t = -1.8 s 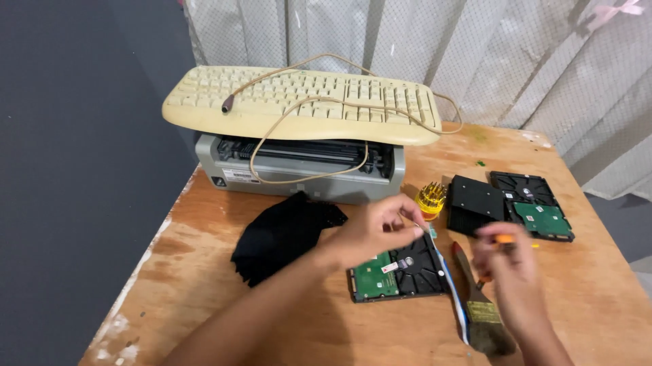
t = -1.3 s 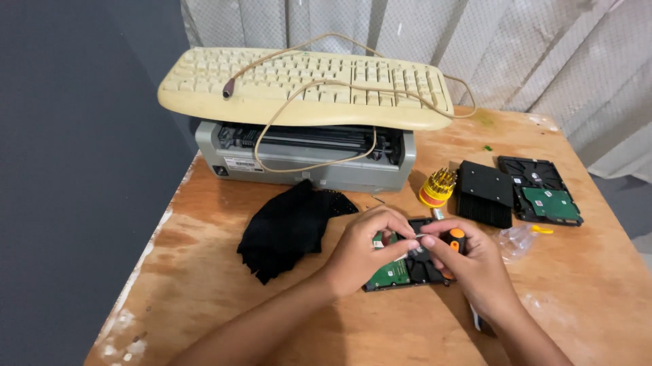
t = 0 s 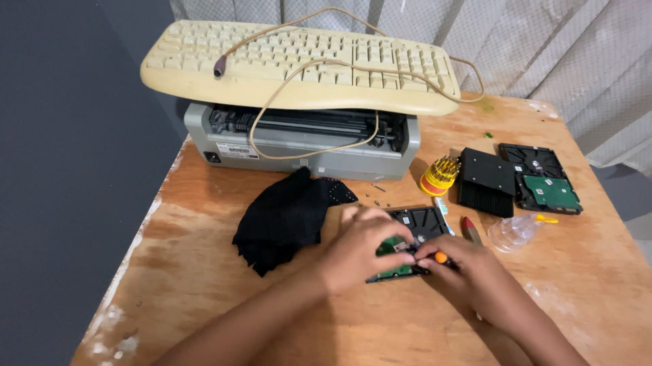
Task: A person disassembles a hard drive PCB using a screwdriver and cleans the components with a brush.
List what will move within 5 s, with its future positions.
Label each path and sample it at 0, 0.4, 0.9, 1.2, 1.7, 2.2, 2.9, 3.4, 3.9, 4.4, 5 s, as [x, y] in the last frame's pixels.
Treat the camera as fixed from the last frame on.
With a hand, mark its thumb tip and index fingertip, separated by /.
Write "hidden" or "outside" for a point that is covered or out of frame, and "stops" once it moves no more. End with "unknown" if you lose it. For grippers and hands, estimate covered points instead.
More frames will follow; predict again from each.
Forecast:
orange and black screwdriver: [442, 259] [499, 229] [486, 239] [462, 230] [434, 213] [431, 229] [437, 228] [427, 235] [448, 215] [473, 228] [450, 241]
small metal screwdriver bit: [417, 253] [419, 241] [425, 248] [407, 232] [394, 204] [389, 218] [393, 226] [397, 225] [399, 224] [428, 259] [415, 267]
left hand: [413, 262]/[412, 245] [414, 242]/[413, 236] [421, 253]/[423, 245] [407, 237]/[406, 231] [390, 206]/[394, 201] [385, 220]/[379, 223] [394, 226]/[377, 244] [395, 234]/[385, 237] [399, 229]/[397, 233] [388, 257]/[390, 235] [388, 257]/[390, 233]
right hand: [422, 266]/[417, 259] [504, 206]/[494, 203] [522, 231]/[510, 227] [477, 228]/[473, 218] [448, 226]/[441, 206] [441, 239]/[429, 219] [438, 239]/[438, 214] [441, 227]/[430, 235] [452, 221]/[454, 203] [472, 245]/[505, 206] [448, 258]/[472, 224]

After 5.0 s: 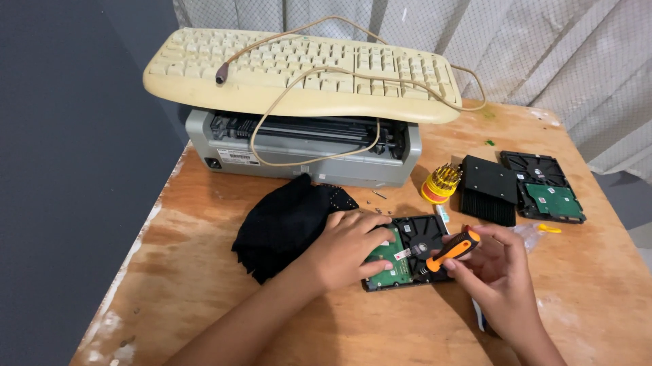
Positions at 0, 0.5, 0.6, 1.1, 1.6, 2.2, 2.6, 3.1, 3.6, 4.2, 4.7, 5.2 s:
orange and black screwdriver: [451, 251] [439, 262] [440, 263] [443, 257] [438, 253] [437, 257] [439, 256] [443, 253] [441, 250] [446, 254] stops
left hand: [389, 266]/[391, 242] [389, 267]/[390, 242] [389, 266]/[390, 242] [389, 269]/[392, 243] [390, 269]/[392, 241] [390, 269]/[390, 243] [429, 264]/[434, 241] [446, 277]/[439, 244] [439, 272]/[441, 241] [439, 280]/[437, 241] [435, 267]/[437, 244] [439, 278]/[442, 251]
right hand: [450, 268]/[474, 233] [436, 283]/[453, 247] [429, 284]/[462, 250] [436, 274]/[461, 243] [439, 271]/[452, 243] [436, 275]/[453, 241] [453, 261]/[447, 241] [442, 264]/[460, 242] [452, 260]/[449, 236] [441, 264]/[461, 232] [454, 262]/[460, 233] [443, 264]/[450, 238]

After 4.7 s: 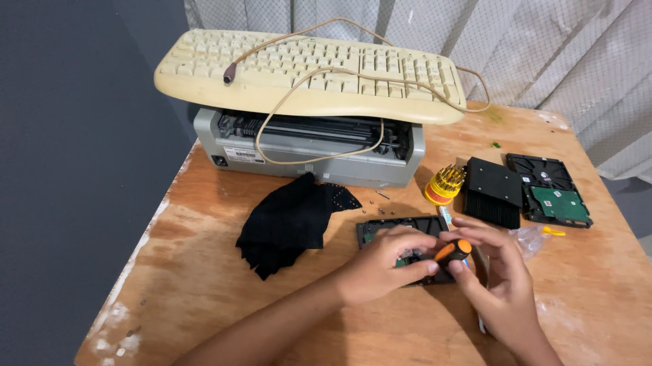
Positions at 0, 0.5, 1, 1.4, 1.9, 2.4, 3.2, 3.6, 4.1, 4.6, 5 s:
orange and black screwdriver: [451, 252] [449, 257] [456, 258] [493, 249] [517, 247] [516, 247] [515, 244] [450, 217] [432, 207] [422, 205] [416, 206]
small metal screwdriver bit: hidden hidden hidden [442, 262] [454, 259] [457, 258] [456, 255] hidden hidden hidden hidden
left hand: [435, 266]/[439, 244] [440, 278]/[443, 251] [410, 269]/[421, 251] [415, 279]/[415, 277] [399, 230]/[396, 230] [417, 207]/[405, 208] [415, 200]/[411, 207] [370, 246]/[375, 230] [372, 247]/[371, 234] stops
right hand: [455, 262]/[461, 233] [444, 264]/[452, 238] [451, 266]/[458, 236] [489, 253]/[504, 226] [517, 249]/[533, 224] [514, 248]/[534, 222] [512, 247]/[540, 221] [446, 227]/[466, 201] [430, 212]/[448, 184] [423, 211]/[436, 179] [410, 211]/[420, 181]

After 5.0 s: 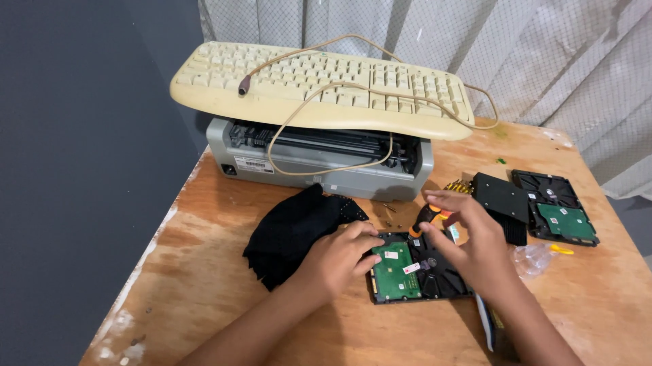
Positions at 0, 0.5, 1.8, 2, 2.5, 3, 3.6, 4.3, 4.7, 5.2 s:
orange and black screwdriver: [425, 220] [429, 216] [432, 208] [433, 212] [432, 214] [435, 212] [437, 209] [433, 212] [439, 215] [489, 197]
left hand: [379, 258]/[377, 244] [379, 257]/[378, 244] [432, 219]/[430, 193] [427, 224]/[429, 199] [426, 222]/[432, 198] [430, 226]/[433, 205] [425, 231]/[429, 207] [424, 236]/[426, 211] [420, 231]/[426, 210] [405, 242]/[404, 233]
right hand: [419, 224]/[429, 195] [426, 219]/[439, 189] [438, 209]/[424, 199] [429, 220]/[423, 201] [443, 214]/[426, 206] [434, 215]/[438, 211] [433, 223]/[424, 192] [430, 223]/[432, 204] [432, 220]/[427, 211] [492, 204]/[492, 189]

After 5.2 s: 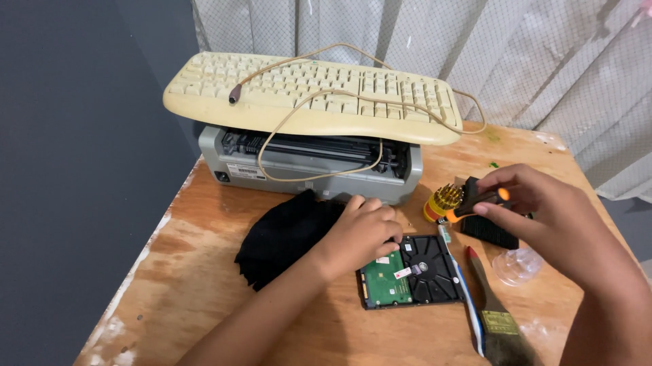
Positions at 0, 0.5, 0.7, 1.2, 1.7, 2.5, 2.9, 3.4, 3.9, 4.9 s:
orange and black screwdriver: [477, 204] [525, 197] [543, 195] [570, 196] [569, 197] [393, 230] [388, 231] stops
small metal screwdriver bit: [432, 226] [466, 214] [478, 213] [498, 215] [496, 217] hidden hidden hidden hidden hidden
left hand: [397, 250]/[396, 240] [395, 250]/[396, 237] [398, 236]/[396, 234] [388, 211]/[399, 214] [387, 215]/[398, 219] [362, 260]/[364, 247] [360, 260]/[364, 248] [365, 253]/[374, 237] [383, 251]/[385, 230] [380, 247]/[378, 223]
right hand: [479, 212]/[479, 197] [534, 203]/[536, 176] [552, 200]/[556, 176] [583, 201]/[591, 174] [581, 204]/[587, 173] [399, 236]/[404, 204] [394, 236]/[397, 204] [386, 241]/[389, 213] [389, 241]/[387, 213] [392, 238]/[379, 217]

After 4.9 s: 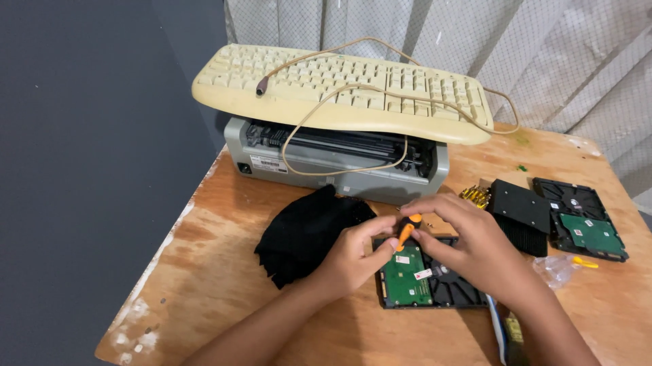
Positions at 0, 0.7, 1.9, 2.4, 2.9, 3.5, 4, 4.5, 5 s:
orange and black screwdriver: [407, 230] [412, 230] [461, 210] [598, 188] [646, 187] outside outside [449, 265] [428, 276]
small metal screwdriver bit: hidden hidden [414, 218] [507, 199] [533, 195] [550, 190] [550, 199] [415, 302] [396, 298]
left hand: [401, 244]/[400, 220] [403, 250]/[400, 222] [391, 245]/[393, 208] [389, 258]/[382, 258] [421, 231]/[418, 231] [414, 213]/[433, 216] [425, 218]/[430, 225] [395, 267]/[411, 258] [397, 271]/[407, 265]
right hand: [415, 235]/[403, 213] [414, 244]/[414, 208] [456, 224]/[456, 198] [586, 206]/[608, 169] [625, 199]/[651, 165] outside [642, 204]/outside [445, 289]/[471, 246] [423, 293]/[450, 263]

